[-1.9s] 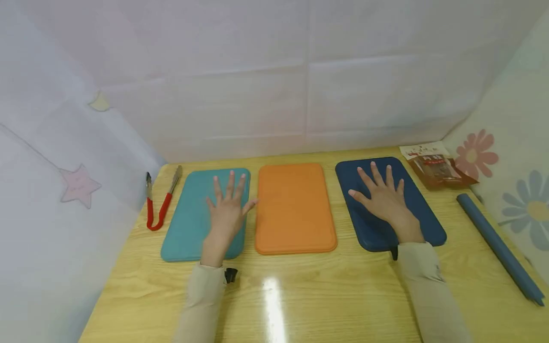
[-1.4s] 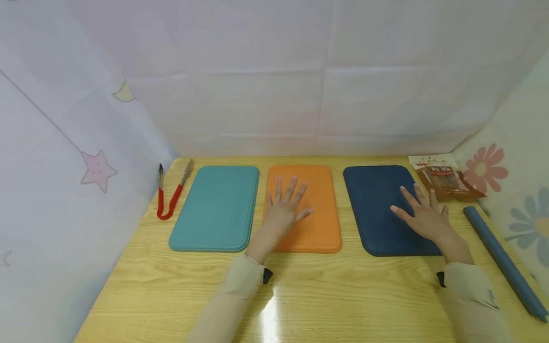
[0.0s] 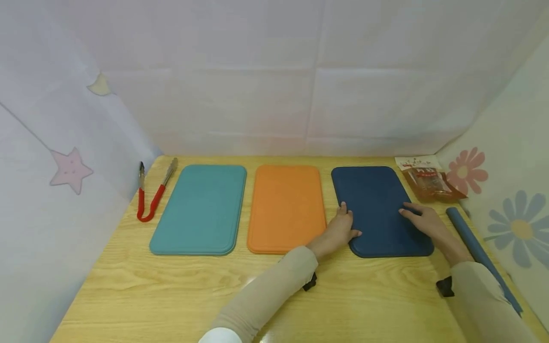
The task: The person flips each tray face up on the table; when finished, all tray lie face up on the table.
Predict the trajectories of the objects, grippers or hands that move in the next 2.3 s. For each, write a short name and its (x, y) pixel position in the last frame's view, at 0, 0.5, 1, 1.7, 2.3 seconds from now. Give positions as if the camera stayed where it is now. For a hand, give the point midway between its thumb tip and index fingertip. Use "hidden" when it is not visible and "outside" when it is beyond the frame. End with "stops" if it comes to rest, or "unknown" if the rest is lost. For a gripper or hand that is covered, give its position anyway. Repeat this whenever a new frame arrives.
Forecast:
dark blue tray: (377, 209) (378, 210) (383, 205) (383, 199) (377, 194)
right hand: (395, 205) (408, 203) (415, 195) (411, 182) (395, 163)

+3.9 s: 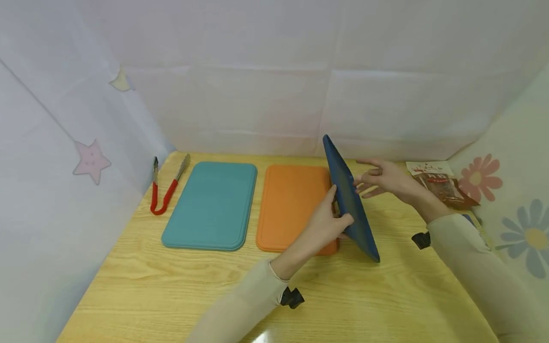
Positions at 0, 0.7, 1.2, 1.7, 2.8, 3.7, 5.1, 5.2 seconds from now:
dark blue tray: (350, 198) (354, 207) (376, 213) (390, 208) (385, 203) (390, 204) stops
left hand: (336, 199) (313, 201) (327, 198) (339, 199) (333, 193) (262, 208) (267, 210) (269, 213)
right hand: (350, 171) (377, 210) (403, 213) (415, 202) unknown

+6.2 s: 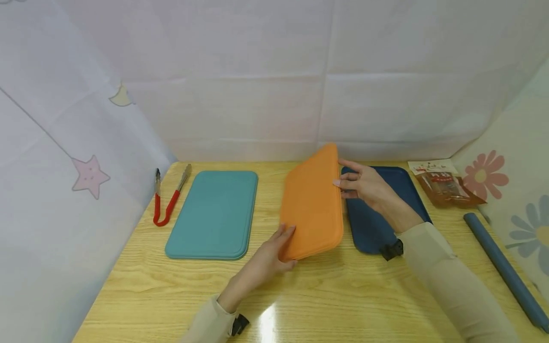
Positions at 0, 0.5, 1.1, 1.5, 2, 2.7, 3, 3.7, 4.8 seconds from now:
orange tray: (311, 204) (311, 198) (307, 196) (297, 206) (298, 210) (301, 211) (305, 208) stops
left hand: (289, 243) (295, 241) (298, 221) (267, 218) (252, 199) (259, 200) (263, 203) (257, 199) (188, 205)
right hand: (330, 170) (318, 160) (308, 156) (318, 206) (324, 212) (329, 204) (330, 199) (329, 194) (238, 209)

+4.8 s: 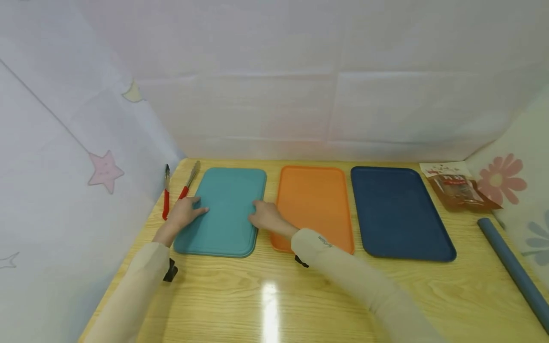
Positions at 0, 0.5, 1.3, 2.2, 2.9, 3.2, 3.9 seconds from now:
teal tray: (223, 211) (223, 208) (231, 207) (245, 197) (238, 197) (232, 195) (224, 205)
left hand: (196, 202) (195, 201) (203, 212) (214, 244) (210, 218) (197, 216) (167, 210)
right hand: (246, 207) (247, 207) (255, 185) (256, 164) (240, 154) (248, 179) (253, 215)

